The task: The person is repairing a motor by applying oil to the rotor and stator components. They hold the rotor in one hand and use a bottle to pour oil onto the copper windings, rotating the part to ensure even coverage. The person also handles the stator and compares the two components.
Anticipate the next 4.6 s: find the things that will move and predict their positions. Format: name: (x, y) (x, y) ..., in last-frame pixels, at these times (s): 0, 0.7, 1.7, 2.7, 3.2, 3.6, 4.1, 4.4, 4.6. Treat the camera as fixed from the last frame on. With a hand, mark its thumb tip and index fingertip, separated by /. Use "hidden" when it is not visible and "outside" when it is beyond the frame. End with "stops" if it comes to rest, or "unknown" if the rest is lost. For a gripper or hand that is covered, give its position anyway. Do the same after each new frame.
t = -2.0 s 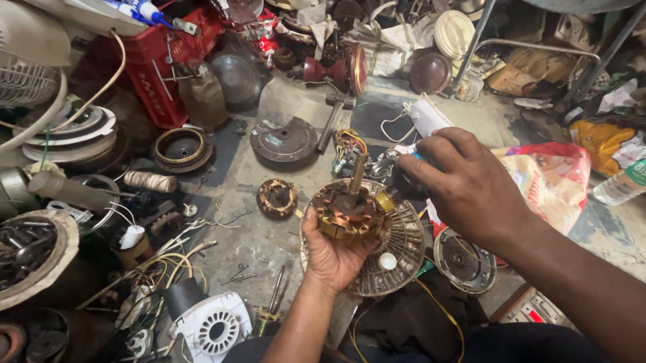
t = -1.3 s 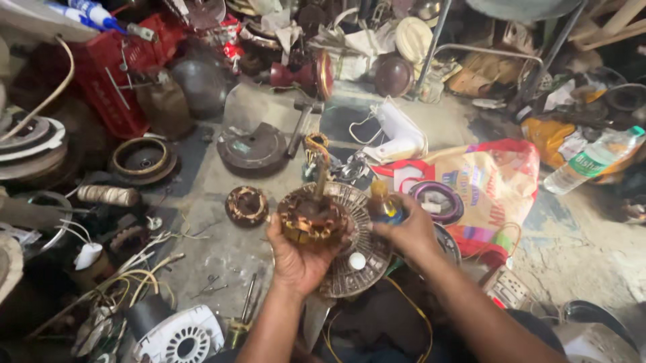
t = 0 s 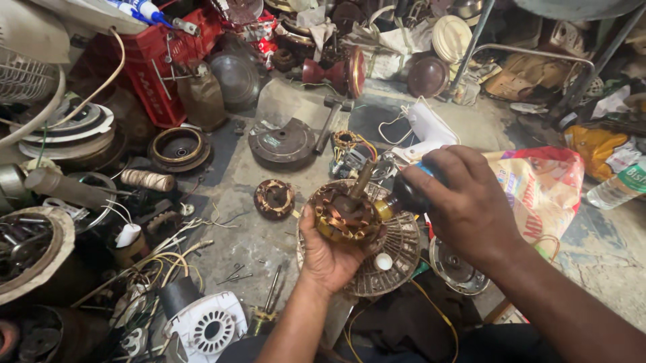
copper-wound motor rotor with shaft: (346, 215) (348, 213) (351, 217) (353, 222) stops
dark oil bottle with blue label and yellow neck: (412, 192) (413, 192) (414, 175) (405, 165) (400, 165) (398, 165) (398, 175) (398, 178) (404, 181)
left hand: (300, 205)/(352, 195) (304, 204)/(355, 193) (301, 208)/(364, 200) (301, 206)/(375, 210) (303, 207)/(376, 209) (302, 205)/(375, 210) (300, 205)/(373, 209) (301, 205)/(371, 207) (300, 208)/(363, 208)
right hand: (431, 197)/(407, 169) (432, 195)/(407, 172) (433, 180)/(407, 155) (434, 171)/(400, 144) (430, 166)/(394, 144) (427, 167)/(391, 144) (430, 175)/(393, 155) (432, 179)/(396, 158) (436, 179)/(399, 161)

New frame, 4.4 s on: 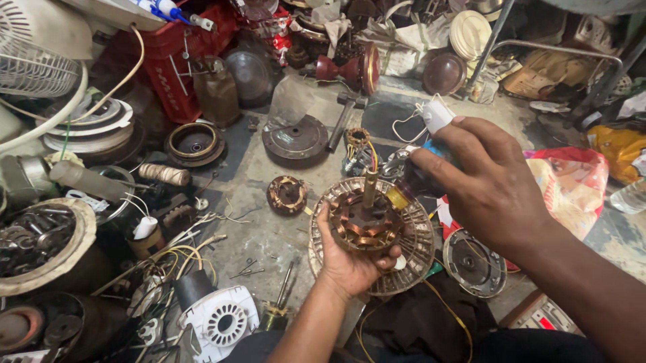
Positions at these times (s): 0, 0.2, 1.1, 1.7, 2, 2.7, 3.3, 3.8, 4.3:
copper-wound motor rotor with shaft: (364, 220) (366, 220) (366, 219) (370, 211) (372, 207) (373, 213) (371, 206) (368, 209) (356, 208)
dark oil bottle with blue label and yellow neck: (422, 175) (429, 178) (424, 198) (461, 220) (465, 209) (418, 228) stops
left hand: (319, 201)/(388, 205) (317, 203)/(381, 205) (317, 202)/(385, 203) (383, 223)/(350, 182) (401, 229)/(343, 180) (362, 216)/(365, 190) (393, 243)/(337, 174) (396, 235)/(343, 183) (383, 228)/(328, 190)
right hand: (455, 178)/(418, 155) (459, 178)/(422, 158) (449, 206)/(421, 178) (432, 234)/(462, 207) (443, 224)/(464, 196) (450, 227)/(468, 204) (387, 183)/(383, 174) (463, 224)/(480, 190) (444, 242)/(457, 214)

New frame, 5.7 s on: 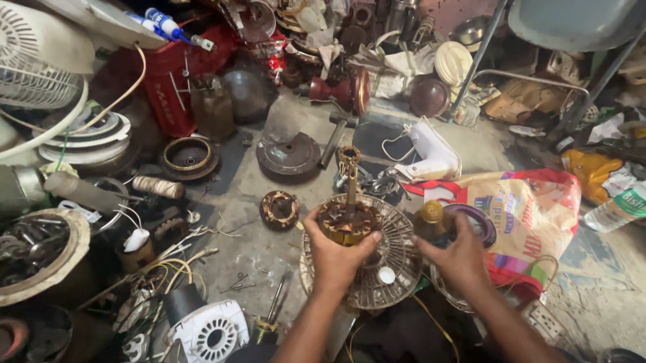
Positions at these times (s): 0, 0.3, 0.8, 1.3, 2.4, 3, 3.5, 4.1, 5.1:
copper-wound motor rotor with shaft: (349, 221) (353, 225) (359, 228) (359, 229) (363, 228) (363, 228) (363, 228) (361, 228) (357, 229)
dark oil bottle with blue label and yellow neck: (434, 226) (424, 204) (409, 199) (408, 200) (411, 201) (405, 201) (398, 198) (409, 202) (413, 201)
left hand: (377, 237)/(325, 210) (377, 235)/(334, 213) (387, 241)/(335, 211) (387, 242)/(335, 210) (393, 247)/(337, 206) (393, 246)/(337, 205) (393, 246)/(336, 206) (394, 246)/(337, 207) (389, 244)/(335, 208)
right hand: (417, 242)/(442, 216) (433, 223)/(424, 180) (431, 212)/(408, 176) (432, 203)/(405, 177) (440, 204)/(408, 176) (432, 204)/(402, 176) (423, 203)/(391, 172) (436, 205)/(404, 179) (445, 205)/(410, 177)

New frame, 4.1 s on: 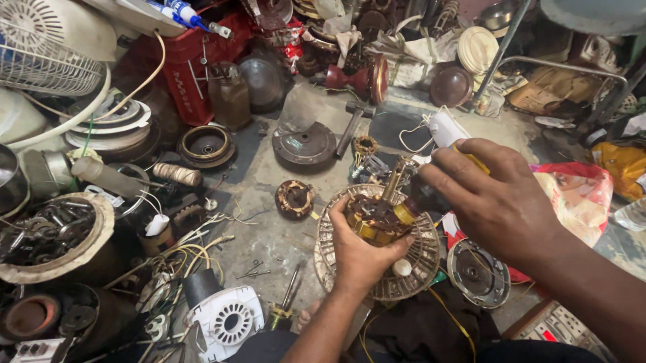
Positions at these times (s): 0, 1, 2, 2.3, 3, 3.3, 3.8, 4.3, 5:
copper-wound motor rotor with shaft: (378, 219) (373, 220) (381, 220) (383, 222) (383, 221) (383, 221) (386, 224) (386, 225) (403, 234)
dark oil bottle with blue label and yellow neck: (429, 193) (435, 191) (418, 183) (416, 180) (423, 183) (425, 185) (416, 178) (412, 171) (453, 136)
left hand: (412, 238)/(352, 197) (406, 236)/(350, 198) (414, 243)/(354, 195) (418, 248)/(353, 192) (417, 248)/(355, 192) (418, 246)/(354, 190) (418, 247)/(356, 194) (416, 248)/(360, 195) (435, 272)/(370, 201)
right hand: (459, 196)/(425, 168) (468, 195)/(432, 166) (447, 185)/(413, 155) (447, 183)/(410, 152) (460, 188)/(417, 159) (465, 192)/(420, 160) (454, 177)/(411, 151) (451, 177)/(406, 147) (462, 164)/(450, 98)

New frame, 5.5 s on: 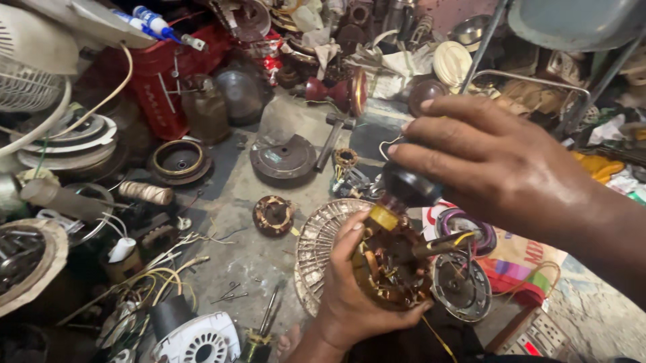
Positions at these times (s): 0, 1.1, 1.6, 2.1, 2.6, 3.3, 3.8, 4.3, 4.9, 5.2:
copper-wound motor rotor with shaft: (395, 262) (394, 259) (391, 260) (391, 258) (391, 257) (394, 263) (385, 254) (362, 239) (362, 239) (370, 245)
dark oil bottle with blue label and yellow neck: (409, 184) (416, 180) (414, 182) (426, 179) (437, 180) (412, 177) (423, 172) (426, 184) (426, 201) (430, 192)
left hand: (429, 305)/(361, 229) (427, 298)/(360, 225) (427, 299)/(358, 224) (428, 300)/(359, 224) (426, 299)/(358, 226) (427, 302)/(361, 230) (416, 303)/(353, 216) (368, 271)/(346, 208) (381, 268)/(338, 203) (384, 276)/(345, 206)
right hand: (439, 182)/(396, 151) (446, 180)/(398, 152) (442, 181)/(396, 153) (461, 181)/(412, 149) (468, 177)/(421, 149) (440, 176)/(391, 144) (445, 172)/(406, 141) (459, 186)/(414, 150) (458, 211)/(416, 163) (458, 211)/(419, 159)

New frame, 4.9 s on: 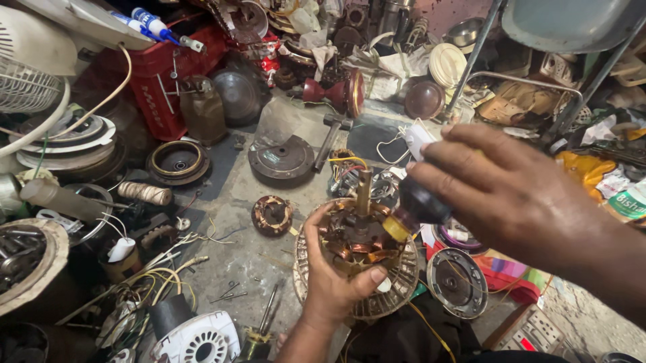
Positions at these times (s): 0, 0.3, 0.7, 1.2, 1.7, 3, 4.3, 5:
dark oil bottle with blue label and yellow neck: (424, 200) (428, 191) (441, 184) (458, 203) (440, 204) (436, 201) (402, 205) (422, 210)
left hand: (380, 267)/(336, 203) (384, 275)/(344, 205) (303, 249)/(361, 221) (382, 272)/(346, 209) (372, 267)/(337, 209) (376, 270)/(333, 208) (378, 271)/(335, 208) (368, 266)/(331, 208)
right hand: (456, 209)/(414, 163) (456, 210)/(417, 158) (461, 204)/(441, 149) (478, 223)/(455, 173) (466, 219)/(437, 170) (463, 211)/(432, 167) (444, 195)/(395, 163) (464, 200)/(416, 171)

